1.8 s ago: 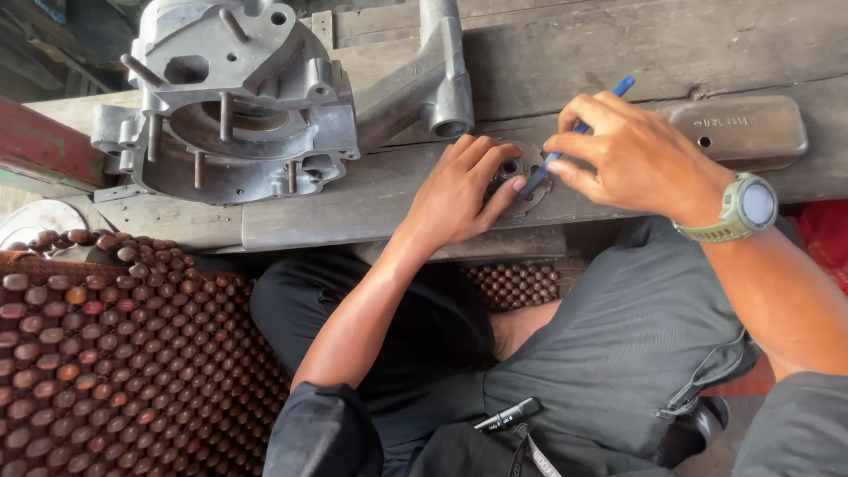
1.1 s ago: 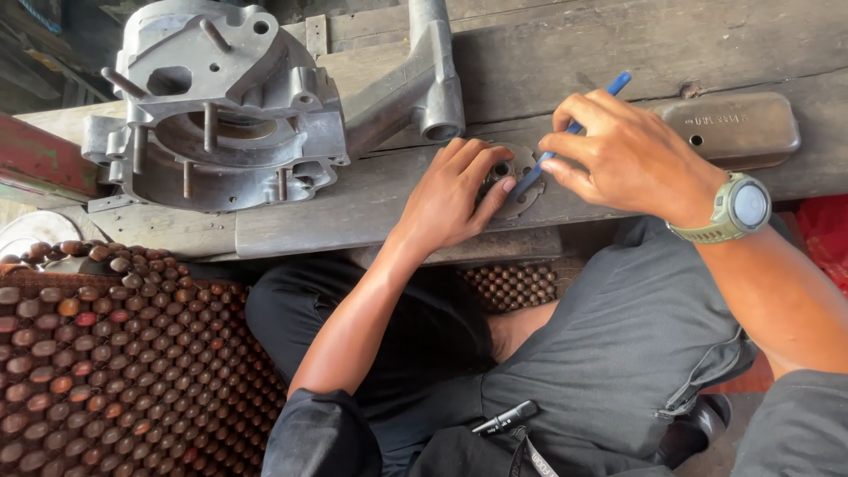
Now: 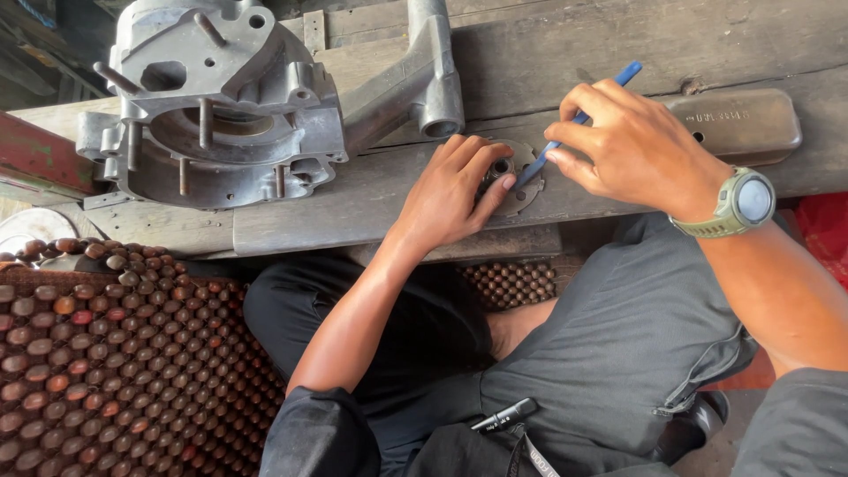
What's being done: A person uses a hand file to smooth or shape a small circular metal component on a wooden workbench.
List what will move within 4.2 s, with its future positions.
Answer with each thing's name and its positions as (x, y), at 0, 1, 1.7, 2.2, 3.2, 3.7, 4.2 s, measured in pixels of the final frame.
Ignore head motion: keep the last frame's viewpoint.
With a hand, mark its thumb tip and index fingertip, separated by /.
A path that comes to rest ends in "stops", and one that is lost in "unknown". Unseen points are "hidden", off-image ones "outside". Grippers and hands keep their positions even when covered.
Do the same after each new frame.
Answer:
right hand: (553, 154)/(556, 137) (548, 159)/(551, 142) (545, 162)/(547, 143) (541, 163)/(543, 146) (549, 156)/(555, 138) (541, 168)/(547, 147) (545, 160)/(549, 142)

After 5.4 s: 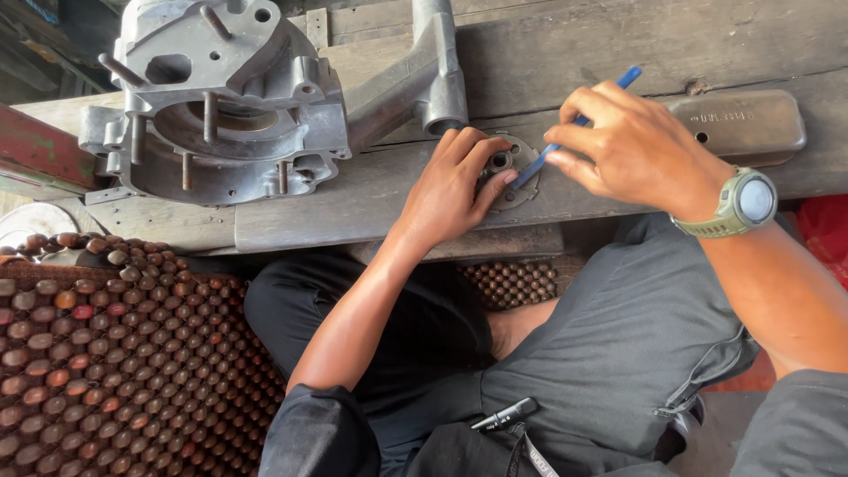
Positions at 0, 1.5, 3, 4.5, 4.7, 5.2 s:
blue hand file: (578, 125) (572, 129) (556, 139) (558, 137) (565, 135) (565, 133)
right hand: (551, 157)/(555, 140) (547, 161)/(547, 144) (536, 169)/(539, 156) (536, 169)/(541, 153) (542, 164)/(548, 148) (542, 163)/(547, 148)

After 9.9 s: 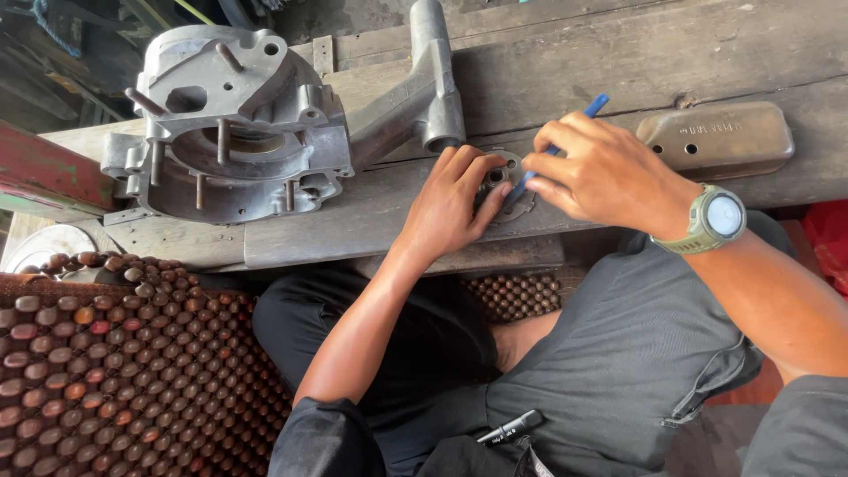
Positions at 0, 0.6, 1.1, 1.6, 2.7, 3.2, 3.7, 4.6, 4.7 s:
right hand: (532, 183)/(538, 169) (539, 174)/(544, 159) (536, 176)/(540, 162) (528, 188)/(531, 174) (528, 188)/(532, 175) (540, 175)/(542, 159) (541, 173)/(543, 157) (529, 185)/(532, 172) (541, 171)/(544, 153)

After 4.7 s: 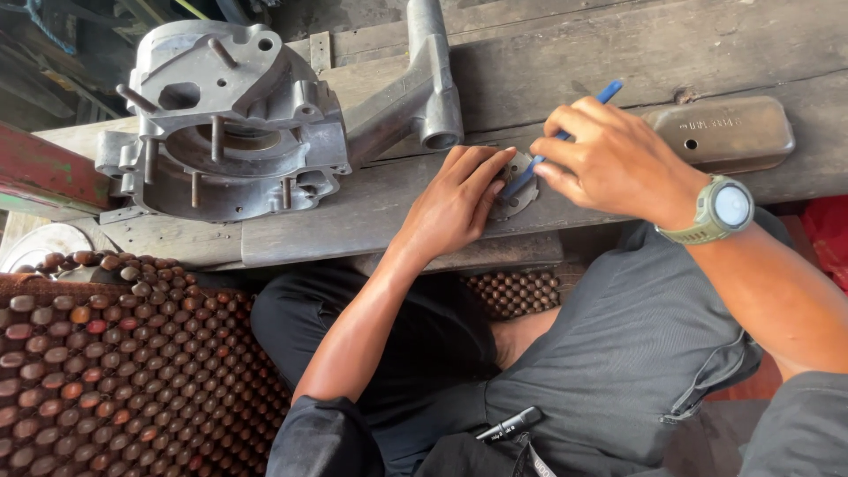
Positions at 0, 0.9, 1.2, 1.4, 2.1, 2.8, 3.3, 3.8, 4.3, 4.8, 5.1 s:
right hand: (541, 168)/(544, 150) (535, 177)/(537, 159) (544, 168)/(546, 150) (537, 175)/(538, 159) (531, 181)/(531, 164) (538, 172)/(538, 161) (543, 167)/(547, 158) (544, 165)/(549, 155) (533, 177)/(535, 168) (540, 171)/(544, 161) (532, 176)/(533, 169)

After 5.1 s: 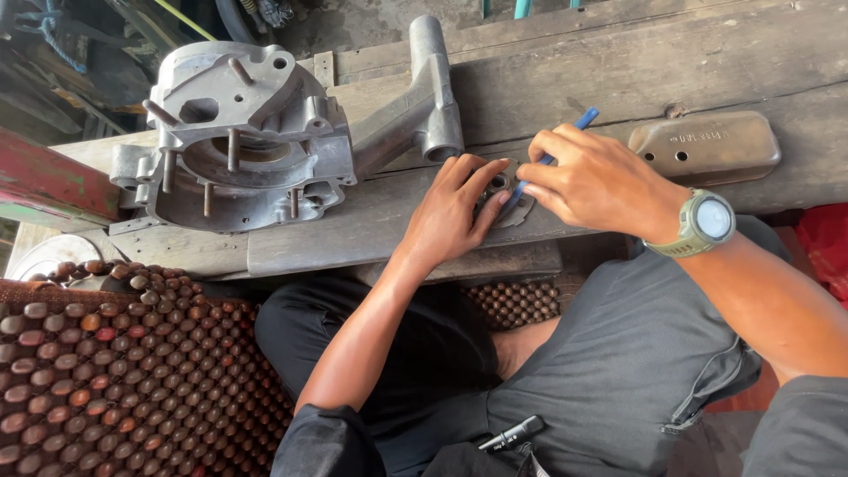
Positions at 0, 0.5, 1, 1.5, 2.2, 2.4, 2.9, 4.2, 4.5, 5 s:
blue hand file: (546, 162) (557, 156) (566, 146) (555, 156) (560, 151) (547, 162) (553, 158) stops
right hand: (530, 187)/(530, 180) (541, 181)/(541, 172) (550, 171)/(551, 162) (538, 183)/(539, 174) (541, 179)/(542, 170) (531, 189)/(532, 181) (538, 183)/(538, 174) (539, 185)/(538, 174) (538, 183)/(540, 173) (542, 182)/(547, 170)

